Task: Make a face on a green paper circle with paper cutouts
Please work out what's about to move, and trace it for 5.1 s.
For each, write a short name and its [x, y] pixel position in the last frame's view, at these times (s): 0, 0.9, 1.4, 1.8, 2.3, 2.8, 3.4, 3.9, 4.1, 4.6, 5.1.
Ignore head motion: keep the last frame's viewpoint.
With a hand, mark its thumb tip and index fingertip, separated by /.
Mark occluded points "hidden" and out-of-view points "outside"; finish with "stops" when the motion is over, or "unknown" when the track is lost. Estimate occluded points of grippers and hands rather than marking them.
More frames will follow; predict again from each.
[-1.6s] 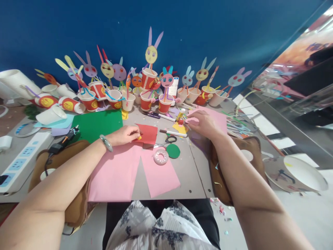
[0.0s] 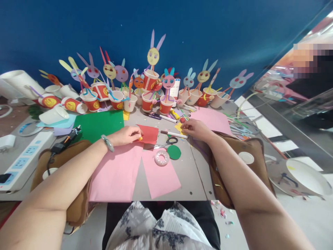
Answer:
green paper circle: [174, 151] [174, 151] [174, 151] [174, 151] [174, 151] [174, 151] [174, 151] [174, 151] [173, 151] [173, 136] [153, 149]
right hand: [183, 130]/[182, 129] [173, 126]/[169, 125] [176, 123]/[174, 122] [176, 126]/[177, 129] [179, 123]/[179, 124] [199, 120]/[198, 118] [178, 138]/[183, 135] [179, 139]/[180, 136] [175, 155]/[174, 144] [177, 136]/[181, 137] [160, 148]/[156, 149]

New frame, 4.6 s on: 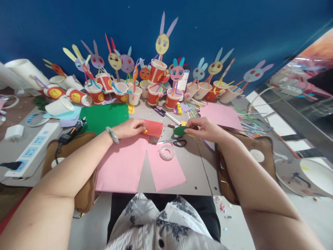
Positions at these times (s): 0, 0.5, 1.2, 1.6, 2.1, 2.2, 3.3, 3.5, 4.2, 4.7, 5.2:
green paper circle: [180, 131] [159, 143] [164, 133] stops
clear tape roll: [167, 152] [167, 152] [166, 151] [169, 155] [171, 159] stops
red paper piece: [154, 128] [153, 129] [154, 129] [153, 126] [148, 122] stops
small pink paper rectangle: [166, 169] [166, 169] [166, 169] [169, 172] [170, 175] stops
right hand: [184, 131]/[188, 132] [166, 143]/[162, 143] [165, 153]/[164, 145] [169, 164]/[164, 152] [168, 135]/[168, 131] [167, 135]/[168, 131] [206, 123]/[208, 118] [210, 120]/[211, 117] [203, 120]/[201, 121] stops

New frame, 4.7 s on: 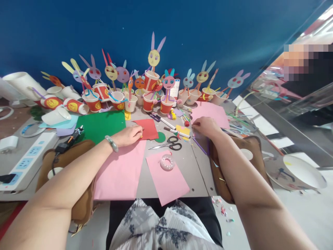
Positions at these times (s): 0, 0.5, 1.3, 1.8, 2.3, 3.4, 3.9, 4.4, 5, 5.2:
small yellow paper cutout: hidden hidden [197, 117] [169, 137] [152, 145] [155, 145] [155, 146] [153, 147] stops
left hand: [142, 133]/[142, 136] [142, 132]/[141, 136] [139, 130]/[137, 133] [146, 135]/[146, 137] [150, 139]/[147, 141] [152, 142]/[148, 144] [150, 140]/[147, 143] [148, 144]/[148, 145] [149, 144]/[150, 145] [150, 145]/[152, 147]
right hand: [194, 125]/[194, 126] [194, 123]/[194, 124] [199, 117]/[199, 119] [170, 137]/[172, 137] [153, 143]/[155, 146] stops

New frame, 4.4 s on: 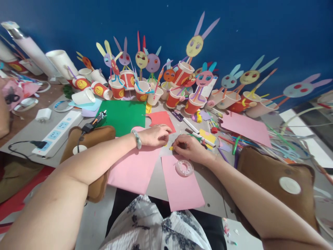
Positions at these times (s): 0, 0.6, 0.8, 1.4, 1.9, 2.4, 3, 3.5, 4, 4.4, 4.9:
yellow glue tube: [198, 117] [198, 117] [198, 117] [198, 117] [198, 117] [198, 117] [198, 117] [198, 117] [203, 121] [208, 118] [185, 135]
left hand: [166, 143]/[165, 144] [167, 144]/[168, 145] [168, 145]/[169, 147] stops
right hand: [175, 147]/[176, 150] [174, 146]/[174, 149] [173, 146]/[174, 148] [174, 146]/[174, 149] [199, 127]/[198, 128] [218, 117]/[217, 117] [215, 126]/[217, 127] [201, 125]/[199, 119] [201, 126]/[201, 126] [209, 120]/[210, 118] [189, 129]/[189, 132]

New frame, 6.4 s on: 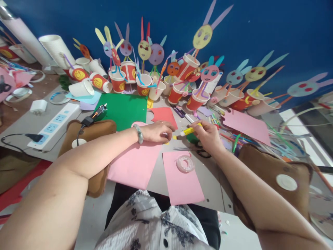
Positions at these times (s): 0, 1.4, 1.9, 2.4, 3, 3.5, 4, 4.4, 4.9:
left hand: [167, 140]/[168, 141] [169, 141]/[174, 140] [169, 142]/[173, 143] [169, 141]/[172, 142] [169, 142]/[172, 143] [168, 142]/[173, 142] [170, 143]/[173, 141] [170, 144]/[174, 143] [170, 143]/[176, 143]
right hand: [192, 124]/[190, 128] [192, 121]/[186, 128] [187, 124]/[187, 128] [182, 132]/[183, 132] [179, 136]/[179, 133] [181, 136]/[182, 136] stops

